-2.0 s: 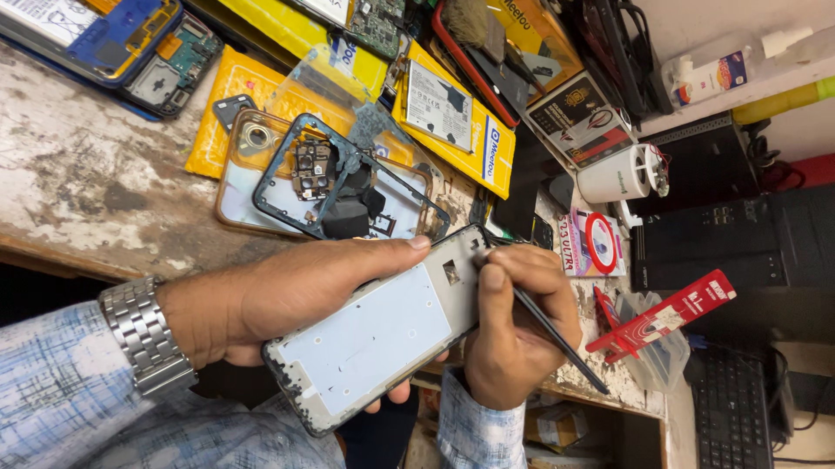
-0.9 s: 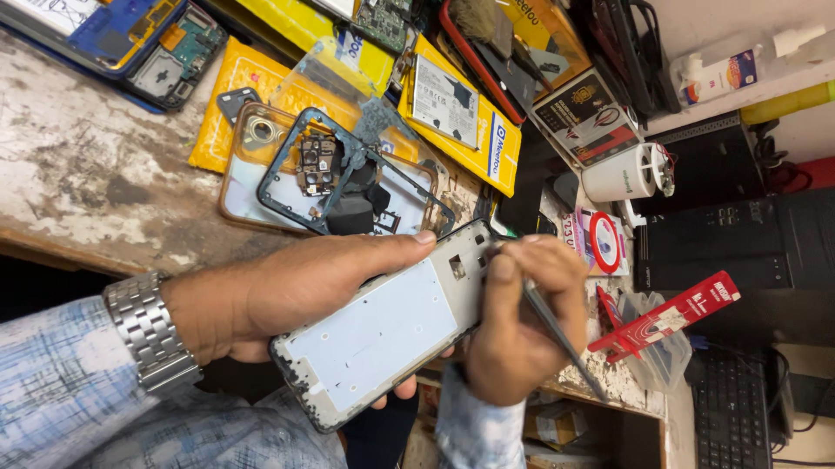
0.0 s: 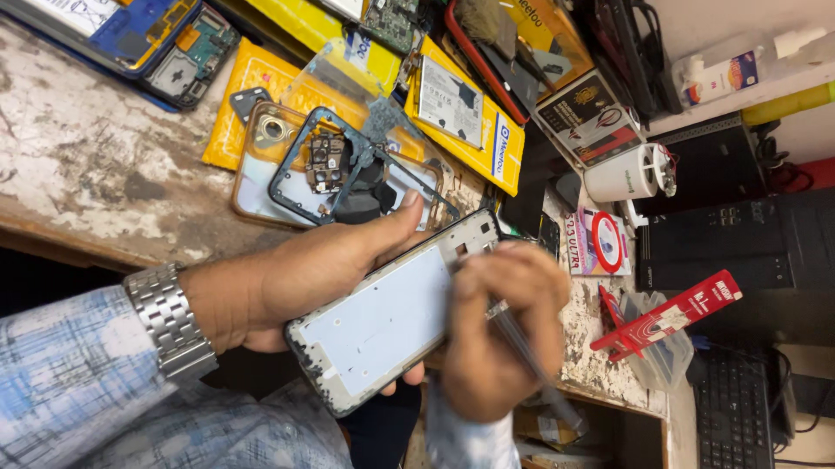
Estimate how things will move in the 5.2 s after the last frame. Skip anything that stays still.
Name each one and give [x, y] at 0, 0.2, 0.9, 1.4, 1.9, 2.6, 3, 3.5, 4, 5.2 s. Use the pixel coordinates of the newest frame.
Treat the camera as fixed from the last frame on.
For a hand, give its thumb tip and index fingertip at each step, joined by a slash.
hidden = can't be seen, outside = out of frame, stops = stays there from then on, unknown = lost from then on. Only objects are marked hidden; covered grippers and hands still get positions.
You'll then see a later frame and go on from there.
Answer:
grey phone chassis with pale blue panel: [393, 313] [389, 315] [409, 341] [485, 278] [421, 263] [390, 248] [389, 251] [386, 253] [383, 254] [414, 297]
long black tweezers: [522, 349] [461, 373] [556, 324] [575, 402] [585, 445] [500, 403] [504, 393] [487, 408] [488, 410] [486, 352]
left hand: [412, 204]/[447, 306] [408, 197]/[458, 275] [439, 216]/[465, 333] [508, 416]/[530, 305] [464, 300]/[476, 290] [418, 278]/[425, 279] [417, 277]/[427, 279] [415, 274]/[423, 277] [413, 276]/[423, 280] [427, 318]/[437, 309]
right hand: [451, 276]/[460, 276] [423, 288]/[436, 288] [526, 279]/[534, 254] [563, 354]/[581, 325] [585, 388]/[587, 342] [470, 349]/[485, 342] [472, 338]/[483, 341] [457, 341]/[472, 340] [455, 348]/[468, 344] [452, 286]/[470, 284]

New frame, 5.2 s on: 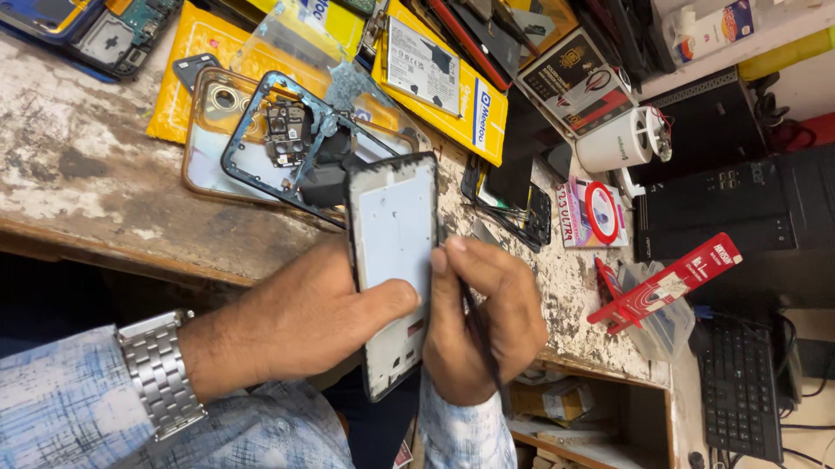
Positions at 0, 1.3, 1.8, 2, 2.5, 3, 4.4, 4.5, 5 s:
grey phone chassis with pale blue panel: [395, 267] [389, 259] [391, 260] [392, 261] [386, 263] [392, 273] [380, 275] [379, 276] [369, 274]
long black tweezers: [475, 320] [464, 333] [467, 330] [470, 308] [477, 281] [485, 279] [530, 290] [530, 302] [497, 265]
left hand: [410, 288]/[422, 279] [400, 276]/[417, 268] [400, 272]/[414, 262] [398, 277]/[414, 263] [392, 282]/[412, 266] [395, 287]/[410, 273] [395, 270]/[436, 245] [405, 241]/[442, 248] [363, 159]/[440, 237]
right hand: [436, 253]/[454, 249] [433, 269]/[445, 262] [436, 269]/[445, 266] [442, 248]/[452, 244] [448, 245]/[457, 239] [452, 224]/[464, 216] [496, 251]/[515, 241] [487, 251]/[507, 242] [454, 211]/[466, 200]

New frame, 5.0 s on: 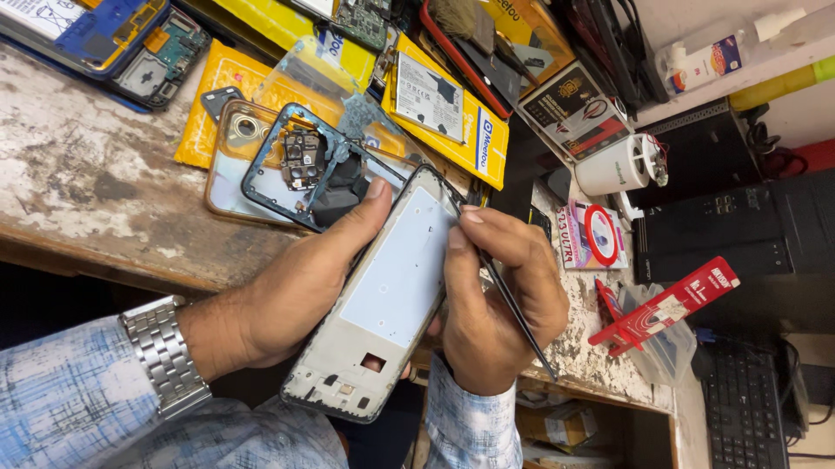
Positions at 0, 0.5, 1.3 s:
long black tweezers: [500, 284] [509, 264] [516, 267]

